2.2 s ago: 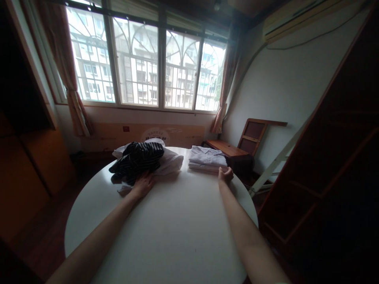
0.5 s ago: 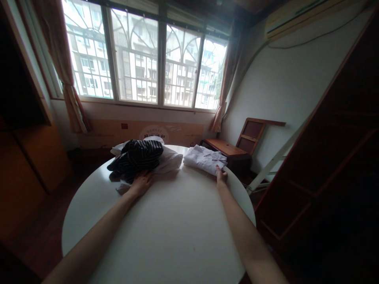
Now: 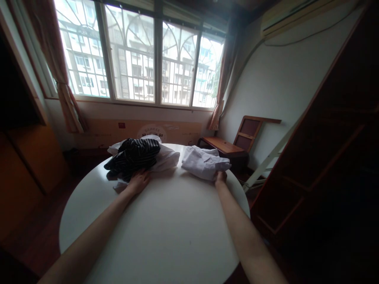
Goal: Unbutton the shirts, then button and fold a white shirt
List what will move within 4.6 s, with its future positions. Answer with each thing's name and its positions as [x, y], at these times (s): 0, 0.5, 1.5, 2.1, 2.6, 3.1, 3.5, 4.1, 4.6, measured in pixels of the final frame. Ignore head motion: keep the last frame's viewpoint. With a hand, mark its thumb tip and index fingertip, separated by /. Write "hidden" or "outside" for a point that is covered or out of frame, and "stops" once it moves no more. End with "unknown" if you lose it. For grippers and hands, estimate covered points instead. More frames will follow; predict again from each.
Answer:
white button-up shirt: hidden [192, 192] [168, 200] [169, 200] [169, 201] [169, 200] [169, 200] [169, 200] [173, 198]
left hand: [150, 177]/[150, 173] [151, 174]/[155, 172] [162, 179]/[161, 180] [167, 183]/[166, 180] [168, 183]/[167, 182] [168, 182]/[167, 184] [166, 182]/[167, 181] [167, 184]/[169, 180] [166, 185]/[170, 185]

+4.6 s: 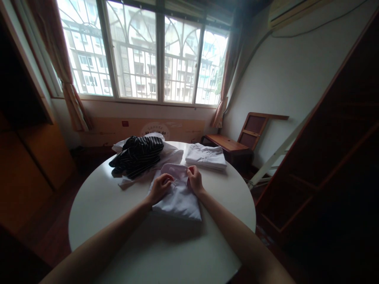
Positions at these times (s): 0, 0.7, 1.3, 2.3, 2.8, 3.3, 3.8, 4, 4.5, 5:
white button-up shirt: [177, 196] [172, 191] [173, 194] [175, 194] [172, 184] [176, 185] [174, 202] [174, 203] [174, 206] [174, 202]
left hand: [170, 183]/[174, 182] [161, 176]/[164, 176] [172, 182]/[173, 180] [172, 183]/[176, 183] [163, 173]/[166, 173] [153, 163]/[156, 163] [149, 164]/[154, 165] [162, 171]/[166, 175] [172, 186]/[173, 188] [173, 184]/[173, 184]
right hand: [189, 170]/[189, 171] [180, 182]/[180, 180] [178, 178]/[178, 179] [183, 173]/[182, 176] [201, 160]/[201, 162] [213, 156]/[212, 157] [177, 178]/[177, 180] [173, 182]/[173, 184] [177, 188]/[176, 181] [176, 182]/[176, 183]

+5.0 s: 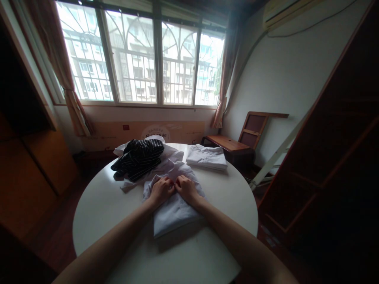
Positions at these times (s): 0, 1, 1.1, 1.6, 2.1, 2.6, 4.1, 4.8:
white button-up shirt: [175, 204] [174, 203] [175, 204] [175, 204] [175, 203] [175, 203] [173, 182] [173, 193]
left hand: [174, 185]/[173, 186] [172, 186]/[175, 187] [172, 185]/[174, 187] [173, 185]/[174, 187] [173, 187]/[176, 187] [173, 186]/[176, 187] [181, 189]/[181, 192] [175, 182]/[175, 182]
right hand: [177, 184]/[176, 185] [175, 183]/[176, 184] [175, 182]/[176, 184] [175, 182]/[176, 184] [175, 182]/[176, 184] [175, 182]/[177, 184] [185, 169]/[187, 170] [179, 182]/[178, 183]

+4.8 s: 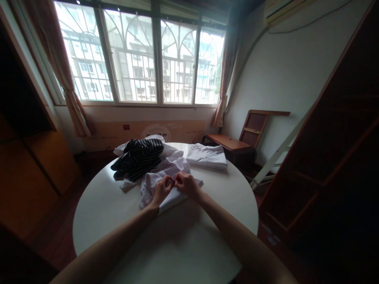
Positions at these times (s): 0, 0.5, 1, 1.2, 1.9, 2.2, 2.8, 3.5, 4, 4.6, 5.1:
white button-up shirt: [172, 192] [172, 192] [172, 193] [173, 186] [176, 202] [175, 206] [176, 209] [177, 208] stops
left hand: [174, 182]/[174, 181] [173, 182]/[175, 181] [174, 183]/[177, 181] [171, 180]/[175, 179] [154, 166]/[156, 166] [159, 167]/[163, 167] [168, 190]/[168, 185] [170, 184]/[166, 186] [170, 185]/[166, 189] [170, 185]/[168, 187] [172, 184]/[171, 186]
right hand: [178, 182]/[176, 183] [178, 183]/[177, 182] [178, 180]/[176, 179] [186, 171]/[185, 172] [192, 162]/[191, 162] [185, 168]/[183, 167] [173, 182]/[173, 183] [172, 182]/[171, 184] [171, 183]/[171, 184] [171, 181]/[172, 182] [173, 180]/[174, 182]

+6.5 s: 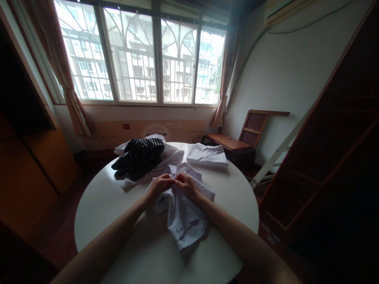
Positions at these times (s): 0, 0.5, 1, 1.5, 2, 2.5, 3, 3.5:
white button-up shirt: [182, 205] [183, 205] [177, 189] [180, 191] [182, 197] [179, 175] [181, 181] [183, 181]
left hand: [174, 185]/[175, 186] [172, 183]/[174, 183] [153, 163]/[156, 169] [163, 183]/[163, 180] [171, 178]/[177, 179] [144, 162]/[141, 160] [177, 189]/[178, 176] [187, 197]/[187, 203]
right hand: [174, 181]/[176, 183] [179, 176]/[180, 178] [192, 164]/[192, 169] [188, 175]/[188, 175] unknown

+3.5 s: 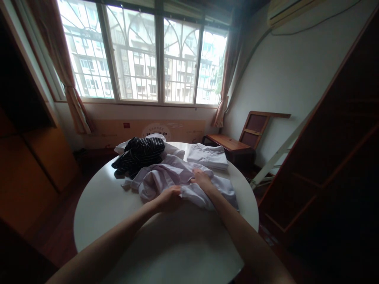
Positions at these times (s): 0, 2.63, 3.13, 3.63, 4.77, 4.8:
white button-up shirt: [184, 181] hidden [183, 191] [182, 198] [182, 218] [182, 218]

